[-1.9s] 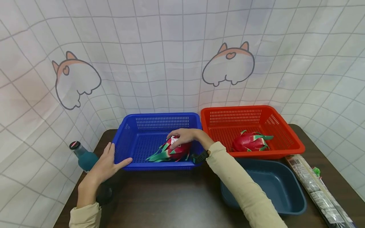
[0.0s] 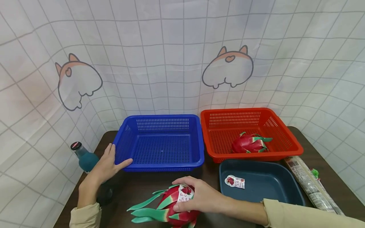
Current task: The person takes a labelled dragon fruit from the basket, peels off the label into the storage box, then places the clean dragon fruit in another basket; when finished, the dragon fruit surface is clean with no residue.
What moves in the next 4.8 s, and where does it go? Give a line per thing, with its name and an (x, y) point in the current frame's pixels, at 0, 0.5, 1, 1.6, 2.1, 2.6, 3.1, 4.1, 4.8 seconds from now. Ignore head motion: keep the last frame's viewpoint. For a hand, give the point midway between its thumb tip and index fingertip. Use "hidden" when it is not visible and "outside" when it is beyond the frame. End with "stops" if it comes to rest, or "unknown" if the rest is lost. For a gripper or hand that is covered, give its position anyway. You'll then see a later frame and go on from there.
red dragon fruit with green leaves: (179, 206) (181, 202) (181, 201) (183, 200) (181, 197) (183, 199) (184, 201) stops
white and red fruit label: (185, 194) (186, 190) (185, 188) (187, 186) (182, 186) (181, 188) stops
left hand: (125, 150) (125, 150) (125, 150) (159, 162) (181, 192) (181, 195) stops
right hand: (173, 191) (176, 187) (176, 185) (179, 182) (182, 183) (186, 178) stops

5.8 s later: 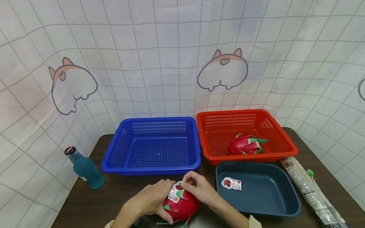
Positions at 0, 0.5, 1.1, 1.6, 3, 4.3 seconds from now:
white and red fruit label: (176, 193) (176, 192) (176, 192) (177, 191) (253, 173) (258, 189)
right hand: (181, 180) (181, 180) (181, 180) (181, 179) (252, 163) (258, 185)

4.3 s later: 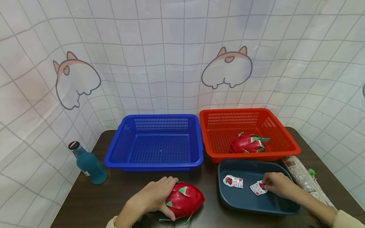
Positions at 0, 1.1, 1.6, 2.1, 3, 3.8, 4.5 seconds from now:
red dragon fruit with green leaves: (183, 200) (183, 200) (183, 200) (183, 200) (184, 200) (192, 199) (192, 206)
right hand: (260, 183) (259, 177) (288, 143) (287, 138) (284, 140) stops

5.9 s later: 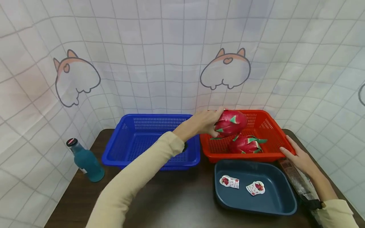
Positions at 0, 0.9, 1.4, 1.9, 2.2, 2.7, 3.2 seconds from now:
red dragon fruit with green leaves: (230, 124) (240, 118) (237, 125) (236, 128) stops
left hand: (219, 124) (233, 120) (232, 122) (229, 123) (230, 123) (233, 124) (215, 125)

